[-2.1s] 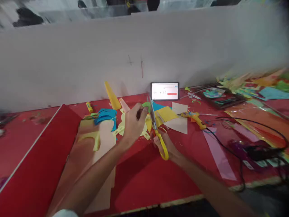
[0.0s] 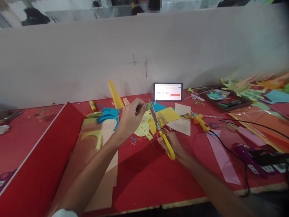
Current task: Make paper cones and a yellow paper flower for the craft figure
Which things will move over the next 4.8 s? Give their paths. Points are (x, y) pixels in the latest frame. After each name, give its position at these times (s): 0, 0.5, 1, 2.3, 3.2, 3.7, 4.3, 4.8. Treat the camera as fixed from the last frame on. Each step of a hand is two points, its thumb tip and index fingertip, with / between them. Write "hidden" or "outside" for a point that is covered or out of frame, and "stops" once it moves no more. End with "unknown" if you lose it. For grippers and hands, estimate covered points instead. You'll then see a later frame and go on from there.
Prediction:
left hand: (146, 105)/(144, 111) (141, 105)/(143, 107) (146, 103)/(143, 106) (152, 109)/(149, 117) (148, 106)/(148, 111) (147, 105)/(149, 109) (149, 105)/(145, 112) (152, 106)/(149, 112)

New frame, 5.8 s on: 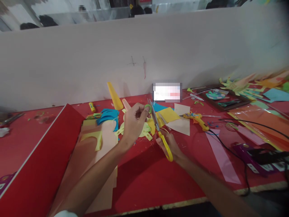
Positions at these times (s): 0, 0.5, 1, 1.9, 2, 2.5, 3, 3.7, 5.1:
small green paper piece: (148, 108) (147, 107) (147, 108) (145, 107) (145, 106) (145, 106) (145, 106) (144, 105) (141, 105)
left hand: (150, 107)/(147, 115) (148, 106)/(144, 115) (148, 106)/(145, 115) (147, 105)/(144, 115) (146, 105)/(144, 115) (146, 105)/(144, 113) (146, 104)/(143, 112) (143, 102)/(142, 110) (140, 101)/(138, 109)

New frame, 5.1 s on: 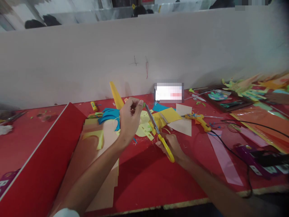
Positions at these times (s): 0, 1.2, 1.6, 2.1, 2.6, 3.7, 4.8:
left hand: (143, 101)/(140, 109) (143, 100)/(141, 108) (144, 99)/(141, 108) (144, 100)/(141, 108) (144, 101)/(140, 103) (150, 106)/(149, 109) (152, 106)/(146, 116)
right hand: (153, 140)/(161, 145) (152, 141)/(160, 145) (153, 141)/(161, 146) (153, 141)/(161, 145) (157, 138)/(162, 144) (158, 139)/(154, 139) (158, 139)/(155, 142)

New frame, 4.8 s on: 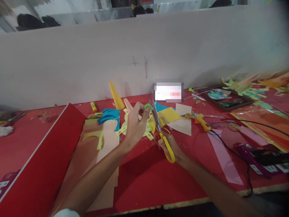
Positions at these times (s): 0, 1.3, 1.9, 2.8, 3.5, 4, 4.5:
left hand: (150, 106)/(145, 116) (151, 106)/(145, 116) (151, 107)/(145, 116) (150, 107)/(148, 115) (149, 107)/(147, 114) (149, 113)/(143, 117) (152, 112)/(145, 118)

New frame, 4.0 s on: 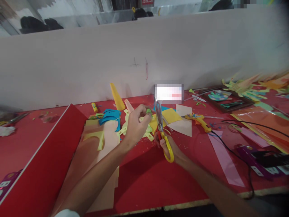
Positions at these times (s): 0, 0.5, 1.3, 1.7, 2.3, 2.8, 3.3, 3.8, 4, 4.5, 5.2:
left hand: (149, 114)/(143, 118) (153, 113)/(146, 119) (153, 111)/(153, 110) (152, 110)/(150, 108) (150, 107)/(147, 111) (151, 109)/(145, 112) (152, 110)/(149, 112) (150, 110)/(149, 109) (150, 109)/(149, 109) (150, 109)/(149, 111) (149, 108)/(146, 114)

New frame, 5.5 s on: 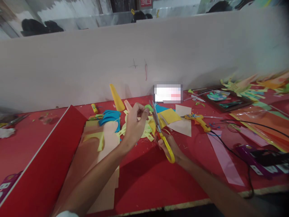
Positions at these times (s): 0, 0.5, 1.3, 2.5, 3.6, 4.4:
scissors with yellow and red handles: (160, 132) (160, 133) (160, 133) (163, 131) (120, 160) (120, 160)
small green paper piece: (149, 108) (149, 109) (148, 109) (145, 110) (144, 116) (149, 127)
left hand: (149, 108)/(146, 115) (151, 111)/(150, 116) (150, 110)/(150, 115) (147, 112)/(143, 116) (147, 117)/(145, 113) (149, 128)/(147, 124)
right hand: (157, 139)/(156, 142) (158, 139)/(156, 142) (157, 139)/(156, 142) (160, 137)/(159, 142) (144, 135)/(144, 140) (150, 131)/(150, 133)

